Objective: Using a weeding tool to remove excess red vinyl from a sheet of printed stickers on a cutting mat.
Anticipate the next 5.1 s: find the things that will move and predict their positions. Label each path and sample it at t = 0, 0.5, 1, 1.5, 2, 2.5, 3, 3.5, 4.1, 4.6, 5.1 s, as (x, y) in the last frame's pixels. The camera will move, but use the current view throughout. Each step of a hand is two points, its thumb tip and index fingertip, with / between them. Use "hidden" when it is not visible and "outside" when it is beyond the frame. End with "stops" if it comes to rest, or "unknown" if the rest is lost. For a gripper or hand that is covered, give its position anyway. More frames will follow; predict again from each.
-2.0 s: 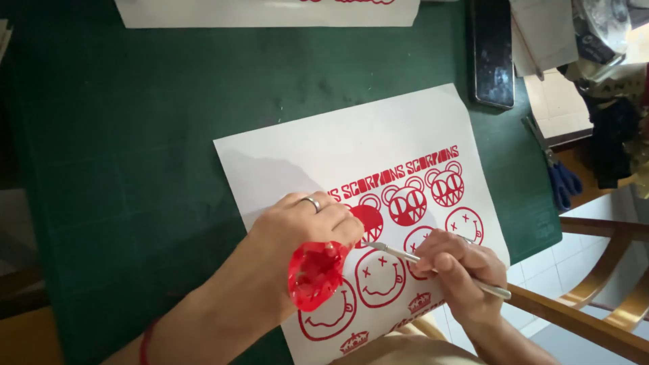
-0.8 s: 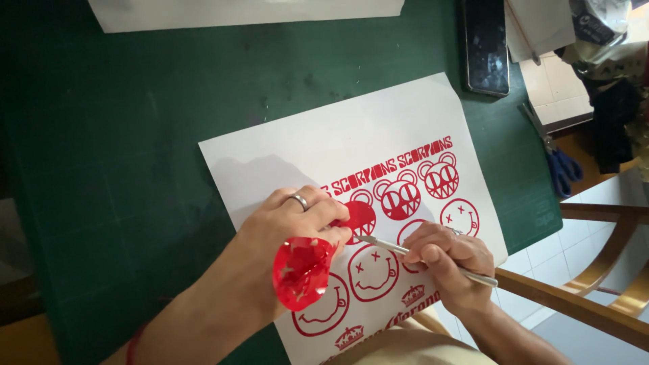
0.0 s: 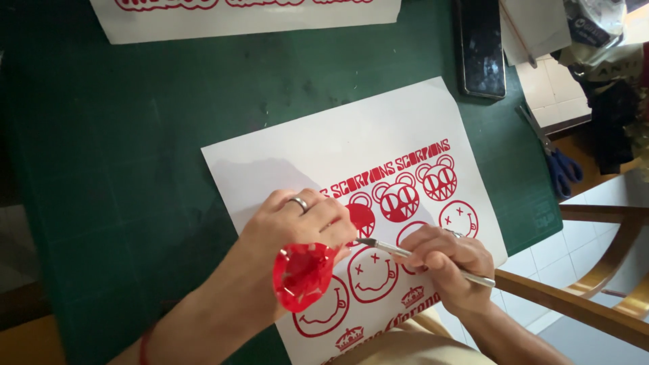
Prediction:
wad of red vinyl scraps: (303, 275) (298, 273) (300, 273) (273, 232) (266, 241) (265, 244) (266, 243) (300, 292) (296, 285) (289, 276) (289, 276)
left hand: (343, 252)/(351, 234) (333, 245)/(335, 228) (330, 245)/(328, 239) (277, 175)/(275, 169) (300, 182)/(285, 179) (322, 192)/(286, 179) (281, 171)/(280, 174) (329, 248)/(321, 256) (341, 241)/(342, 239) (329, 232)/(320, 241) (333, 249)/(316, 245)
right hand: (430, 256)/(413, 261) (426, 255)/(412, 262) (441, 247)/(423, 267) (438, 251)/(420, 267) (440, 251)/(423, 270) (437, 251)/(417, 266) (425, 258)/(410, 265) (418, 259)/(405, 264) (431, 266)/(414, 265) (418, 262)/(403, 264) (413, 260)/(399, 261)

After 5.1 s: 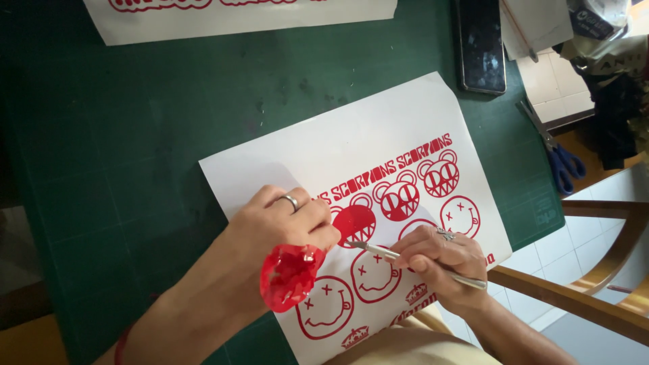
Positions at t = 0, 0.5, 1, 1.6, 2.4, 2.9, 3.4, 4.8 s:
silver craft knife: (418, 264) (415, 262) (423, 260) (460, 224) (447, 235) (443, 236) (443, 240) (446, 258)
wad of red vinyl scraps: (291, 276) (297, 289) (279, 265) (282, 262) (273, 274) (272, 278) (282, 284) (272, 249)
left hand: (334, 249)/(317, 245) (320, 246)/(321, 253) (342, 253)/(347, 239) (342, 244)/(338, 213) (341, 259)/(335, 217) (334, 263)/(339, 220) (357, 243)/(335, 220) (338, 203)/(306, 168)
right hand: (414, 258)/(400, 259) (407, 260)/(395, 260) (425, 260)/(408, 263) (489, 224)/(448, 226) (444, 221)/(429, 234) (439, 224)/(425, 236) (440, 232)/(426, 241) (452, 248)/(429, 258)

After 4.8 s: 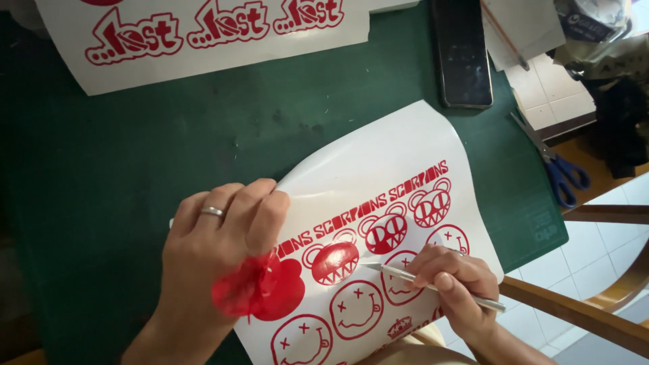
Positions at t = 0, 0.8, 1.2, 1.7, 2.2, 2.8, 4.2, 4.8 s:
silver craft knife: (434, 285) (428, 274) (423, 273) (421, 270) (422, 272) (420, 277) (410, 281) (426, 263)
wad of red vinyl scraps: (245, 287) (248, 271) (251, 272) (297, 310) (281, 302) (275, 301) (284, 298) (266, 290)
left hand: (316, 234)/(278, 203) (303, 223)/(275, 193) (275, 201)/(277, 193) (344, 268)/(345, 258) (357, 288)/(346, 245) (329, 260)/(329, 243) (322, 268)/(339, 250) (317, 248)/(314, 244)
right hand: (439, 275)/(418, 284) (429, 265)/(414, 274) (417, 262)/(405, 269) (413, 264)/(403, 268) (424, 277)/(411, 273) (416, 271)/(404, 275) (405, 286)/(394, 279) (435, 259)/(408, 263)

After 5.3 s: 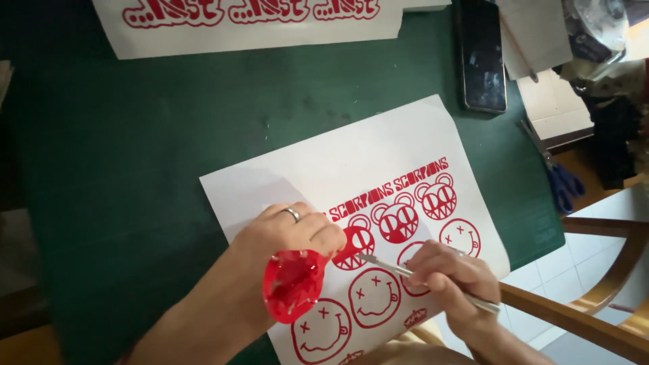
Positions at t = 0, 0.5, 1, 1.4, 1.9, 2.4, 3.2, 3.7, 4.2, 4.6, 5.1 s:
wad of red vinyl scraps: (293, 285) (290, 287) (268, 261) (286, 292) (283, 291) (289, 282) (259, 250) (255, 264) (255, 257) (250, 260) (299, 294)
left hand: (338, 256)/(327, 256) (332, 256)/(343, 233) (310, 222)/(317, 179) (317, 217)/(330, 238) (324, 248)/(337, 238) (334, 262)/(350, 238) (303, 208)/(311, 161) (312, 207)/(322, 169) (305, 206)/(316, 165) (306, 204)/(313, 168) (330, 248)/(354, 241)
right hand: (430, 278)/(415, 281) (423, 268)/(412, 278) (417, 270)/(403, 276) (416, 269)/(402, 277) (411, 270)/(398, 276) (409, 279)/(401, 279) (426, 272)/(408, 281) (433, 270)/(413, 280) (424, 267)/(407, 275) (411, 271)/(394, 274) (411, 269)/(393, 273)

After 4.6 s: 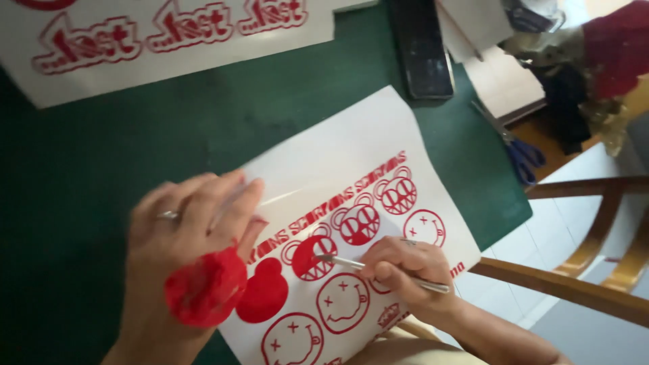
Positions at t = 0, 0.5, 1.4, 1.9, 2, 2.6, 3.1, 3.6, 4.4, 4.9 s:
wad of red vinyl scraps: (206, 289) (268, 311) (254, 289) (268, 295) (269, 294) (240, 290) (221, 270) (214, 285) (249, 303) (264, 293)
left hand: (259, 220)/(258, 185) (294, 259)/(317, 247) (303, 256)/(304, 245) (305, 270)/(317, 249) (305, 266)/(311, 248) (284, 251)/(290, 241) (267, 228)/(256, 179) (272, 228)/(263, 179) (291, 250)/(294, 215) (300, 270)/(303, 227)
right hand: (376, 267)/(364, 272) (377, 265)/(364, 271) (380, 267)/(366, 274) (380, 269)/(368, 274) (381, 270)/(370, 274) (379, 281)/(364, 280) (375, 279)/(362, 278) (392, 274)/(375, 282) (377, 275)/(364, 276) (375, 277)/(362, 276)

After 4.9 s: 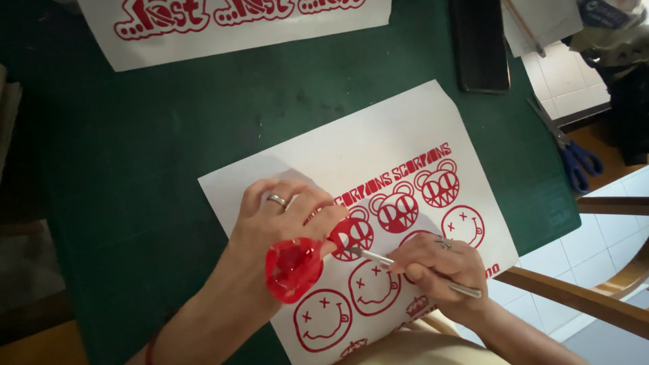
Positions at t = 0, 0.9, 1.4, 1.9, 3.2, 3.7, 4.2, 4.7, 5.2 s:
silver craft knife: (416, 271) (411, 273) (415, 270) (415, 270) (430, 263) (419, 260) stops
wad of red vinyl scraps: (295, 269) (290, 263) (286, 259) (285, 259) (266, 254) (270, 258) (283, 269) (287, 266) (286, 264)
left hand: (331, 251)/(339, 210) (329, 245)/(336, 211) (331, 240)/(336, 214) (330, 238)/(334, 214) (329, 221)/(322, 205) (326, 224)/(325, 213) (336, 244)/(343, 223) (341, 245)/(344, 219) (341, 247)/(343, 216)
right hand: (407, 268)/(393, 265) (404, 275)/(388, 270) (409, 266)/(392, 267) (409, 268)/(392, 265) (432, 253)/(412, 261) (417, 253)/(401, 256) (409, 253)/(394, 255) (406, 256)/(390, 253) (411, 254)/(396, 257)

